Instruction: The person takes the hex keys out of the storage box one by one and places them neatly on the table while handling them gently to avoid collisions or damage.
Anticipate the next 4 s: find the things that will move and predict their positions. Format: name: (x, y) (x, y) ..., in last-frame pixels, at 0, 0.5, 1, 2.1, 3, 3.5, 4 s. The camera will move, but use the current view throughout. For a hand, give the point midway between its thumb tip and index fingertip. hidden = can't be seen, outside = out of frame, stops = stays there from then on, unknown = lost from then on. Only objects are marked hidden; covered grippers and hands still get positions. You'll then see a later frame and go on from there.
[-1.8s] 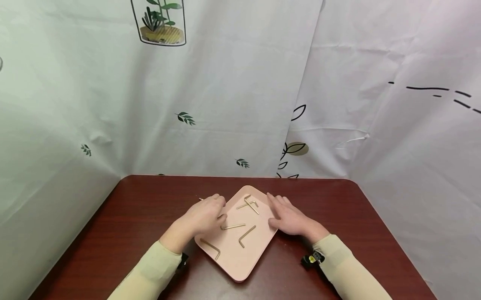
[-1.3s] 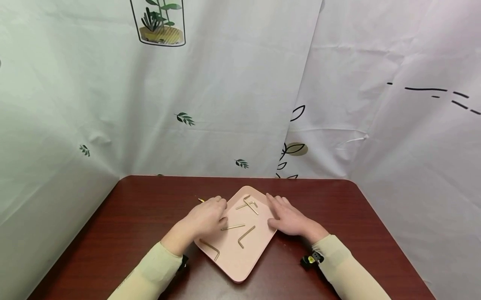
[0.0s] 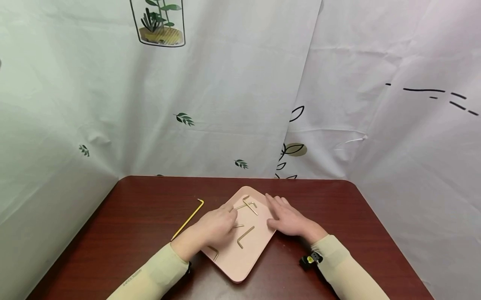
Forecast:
left hand: (229, 226) (235, 232) (234, 237) (234, 245) stops

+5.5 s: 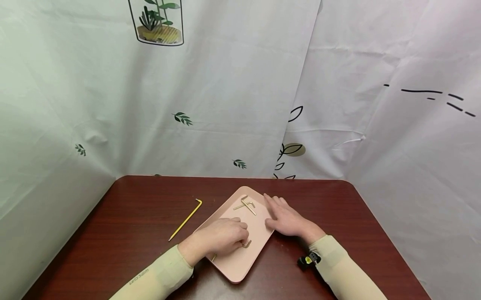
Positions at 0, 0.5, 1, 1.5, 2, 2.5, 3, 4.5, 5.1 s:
brass-colored hex key: (246, 244) (246, 243) (246, 242) (246, 239) (244, 233) (242, 221) (235, 210) (207, 195) (197, 193)
left hand: (238, 248) (238, 248) (238, 247) (239, 244) (238, 237) (235, 226) (229, 217) (200, 202) (189, 201)

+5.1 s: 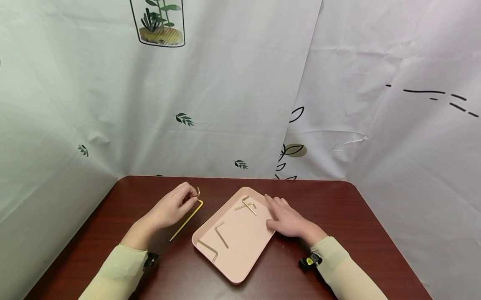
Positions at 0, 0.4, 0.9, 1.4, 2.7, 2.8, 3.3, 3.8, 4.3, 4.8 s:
brass-colored hex key: (198, 193) (193, 194) (190, 196) (187, 199) (186, 207) stops
left hand: (190, 202) (185, 202) (181, 203) (179, 206) (179, 211) stops

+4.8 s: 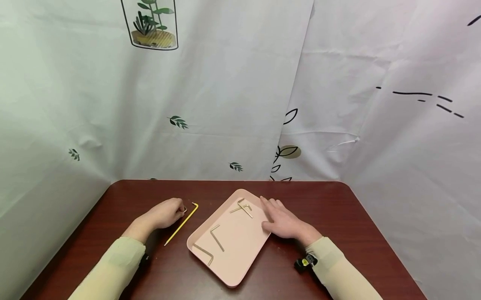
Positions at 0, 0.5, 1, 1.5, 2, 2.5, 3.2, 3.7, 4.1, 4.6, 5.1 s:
left hand: (177, 214) (177, 215) (177, 213) (182, 210) (189, 210) (197, 211) (205, 212) (212, 212) (218, 211) (224, 211) (228, 212)

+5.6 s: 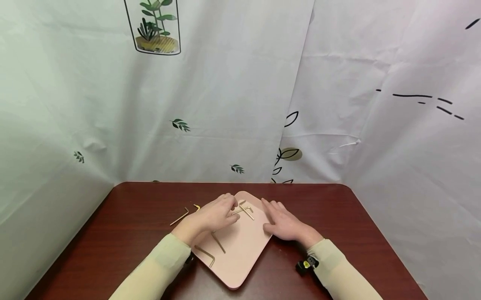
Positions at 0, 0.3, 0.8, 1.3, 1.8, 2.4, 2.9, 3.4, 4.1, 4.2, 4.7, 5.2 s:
small metal hex key: (245, 211) (245, 211) (245, 211) (245, 211) (245, 211) (245, 211) (245, 211) (251, 217) (251, 218) (251, 218) (249, 219) (247, 220)
left hand: (232, 213) (231, 213) (231, 210) (234, 209) (239, 210) (240, 210) (242, 212) (245, 213) (243, 212) (243, 212) (243, 213) (243, 216)

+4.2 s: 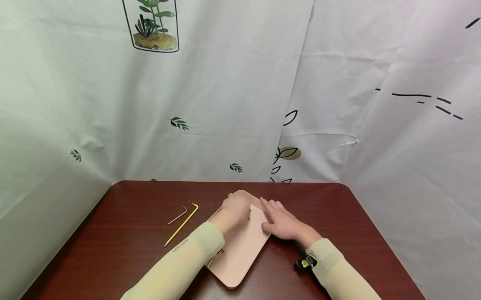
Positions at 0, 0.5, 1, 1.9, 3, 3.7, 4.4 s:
small metal hex key: (250, 217) (248, 218) (246, 220) hidden (247, 211) (246, 209) (244, 209)

